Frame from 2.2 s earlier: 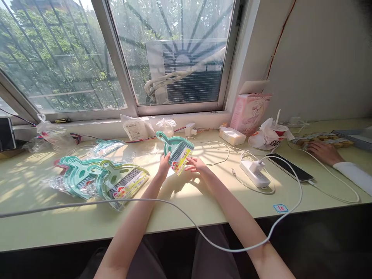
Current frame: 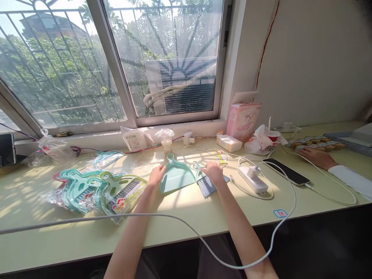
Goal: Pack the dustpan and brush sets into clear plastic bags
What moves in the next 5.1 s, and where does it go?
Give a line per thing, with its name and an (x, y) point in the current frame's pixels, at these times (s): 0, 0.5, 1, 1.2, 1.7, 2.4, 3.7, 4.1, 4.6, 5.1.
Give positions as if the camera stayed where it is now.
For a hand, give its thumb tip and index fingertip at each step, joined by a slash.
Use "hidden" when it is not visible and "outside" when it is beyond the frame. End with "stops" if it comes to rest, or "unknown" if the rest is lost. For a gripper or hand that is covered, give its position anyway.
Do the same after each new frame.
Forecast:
mint green dustpan: (176, 177) (178, 176) (168, 161) (167, 161) (185, 176) (187, 179) (176, 168) (180, 171) stops
mint green hand brush: (204, 181) (204, 180) (202, 161) (201, 162) (185, 170) (186, 173) (175, 168) (178, 170) (176, 169) (177, 167)
yellow label card: (222, 159) (222, 159) (222, 159) (222, 159) (222, 159) (222, 159) hidden (200, 163) (182, 175) (186, 171)
left hand: (168, 166)/(165, 169) (167, 168)/(166, 168) (156, 162)/(157, 157) (155, 160)/(155, 155) (183, 168)/(182, 162) (181, 167)/(183, 166) (173, 167)/(169, 166) (175, 169)/(173, 168) (175, 167)/(175, 167) (176, 166)/(176, 166)
right hand: (204, 169)/(205, 171) (206, 168)/(206, 167) (207, 151)/(208, 152) (204, 152)/(206, 152) (191, 161)/(191, 161) (189, 162)/(189, 162) unknown

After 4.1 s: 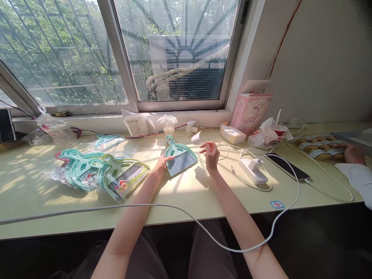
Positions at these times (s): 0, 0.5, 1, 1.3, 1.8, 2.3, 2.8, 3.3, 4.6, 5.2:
mint green dustpan: (180, 158) (179, 158) (180, 156) (180, 157) (180, 157) (179, 157) (181, 156) (181, 155) (182, 151) (183, 151)
mint green hand brush: (179, 157) (177, 155) (178, 154) (179, 155) (178, 156) (178, 155) (179, 153) (179, 152) (180, 149) (180, 149)
yellow label card: (203, 151) (184, 162) (188, 158) (188, 160) (193, 164) (189, 162) (184, 162) (186, 162) (186, 158) (186, 157)
left hand: (176, 156)/(174, 154) (176, 153)/(175, 154) (177, 153)/(177, 153) (178, 153)/(177, 154) (178, 155)/(177, 153) (177, 162)/(176, 155) (177, 157)/(176, 153) (179, 161)/(177, 153) (180, 161)/(177, 148) (180, 161)/(178, 148)
right hand: (208, 144)/(204, 145) (189, 152)/(191, 152) (196, 149)/(197, 151) (194, 147)/(193, 148) (188, 155)/(191, 156) (190, 153)/(193, 153) (189, 155)/(196, 154) (191, 154)/(198, 154) (186, 154)/(190, 153) (186, 159)/(191, 154)

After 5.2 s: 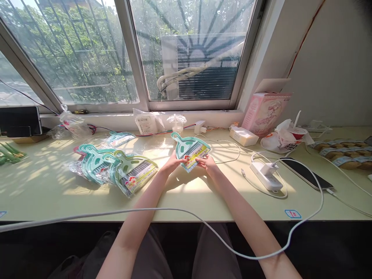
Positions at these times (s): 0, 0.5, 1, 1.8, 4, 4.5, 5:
mint green dustpan: (191, 151) (191, 150) (201, 148) (201, 148) (195, 143) stops
mint green hand brush: (188, 149) (188, 147) (199, 146) (200, 147) (193, 140) stops
yellow label card: (195, 157) (195, 155) (206, 152) (207, 152) (199, 151) (196, 154) (198, 151)
clear plastic bag: (151, 145) (151, 145) (155, 147) (164, 148) (195, 144) stops
left hand: (188, 160)/(186, 147) (180, 146)/(181, 148) (172, 158)/(173, 151) (167, 154)/(169, 155) (186, 148)/(185, 144) (186, 149)/(187, 147) unknown
right hand: (194, 159)/(199, 154) (194, 158)/(200, 152) (204, 155)/(209, 150) (206, 155)/(211, 150) (197, 153)/(201, 151) stops

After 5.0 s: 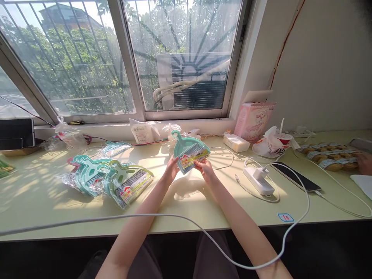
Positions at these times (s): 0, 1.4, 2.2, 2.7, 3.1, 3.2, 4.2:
mint green dustpan: (189, 151) (175, 160) (189, 150) (189, 152) (187, 153) (187, 154) (191, 161)
mint green hand brush: (188, 149) (173, 158) (187, 148) (188, 149) (186, 150) (185, 152) (190, 159)
yellow label card: (194, 159) (181, 167) (194, 158) (194, 160) (192, 160) (191, 161) (194, 165)
clear plastic bag: (191, 153) (176, 163) (190, 153) (190, 154) (188, 156) (188, 158) (192, 162)
right hand: (192, 161)/(195, 158) (182, 168)/(183, 164) (192, 160)/(194, 157) (192, 161)/(195, 158) (194, 156)/(194, 158) (199, 152)/(195, 156) (204, 155)/(207, 157)

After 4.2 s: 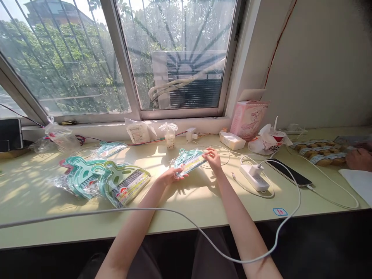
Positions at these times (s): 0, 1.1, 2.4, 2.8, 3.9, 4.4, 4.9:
mint green dustpan: (188, 160) (186, 153) (141, 182) (119, 184) (127, 189) stops
mint green hand brush: (187, 158) (186, 151) (140, 180) (117, 181) (125, 185) stops
yellow label card: (191, 164) (188, 160) (143, 191) (127, 192) (135, 196) stops
clear plastic bag: (189, 161) (187, 155) (142, 185) (121, 186) (129, 191) stops
left hand: (185, 168)/(185, 167) (178, 159)/(176, 158) (114, 192)/(116, 190) (98, 192)/(87, 189) (118, 155)/(113, 155) unknown

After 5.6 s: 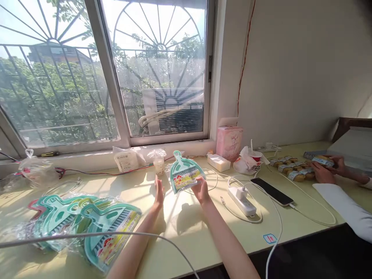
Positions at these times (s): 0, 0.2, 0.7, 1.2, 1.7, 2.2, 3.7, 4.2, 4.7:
mint green dustpan: (185, 172) (176, 180) (168, 178) (171, 180) (167, 181) (167, 185) (171, 180) (179, 180) (143, 164)
mint green hand brush: (184, 169) (174, 177) (167, 175) (170, 178) (165, 180) (166, 184) (171, 179) (181, 178) (191, 184)
yellow label card: (187, 180) (178, 187) (170, 186) (174, 189) (170, 189) (173, 193) hidden (201, 179) (201, 179)
clear plastic bag: (185, 175) (176, 184) (169, 182) (172, 183) (168, 185) (172, 192) hidden hidden hidden
left hand: (165, 178)/(168, 172) (163, 179)/(170, 177) (162, 178)/(159, 176) (163, 181)/(163, 176) (153, 179)/(159, 178) (143, 178)/(149, 175) (166, 182)/(166, 179) (174, 191)/(172, 182) (140, 176)/(144, 177)
right hand: (195, 173)/(188, 171) (185, 181)/(180, 173) (175, 188)/(176, 194) (180, 182)/(181, 182) (176, 189)/(175, 183) (177, 187)/(178, 185) (187, 180)/(186, 173) (178, 181)/(181, 181) (188, 179)/(191, 179)

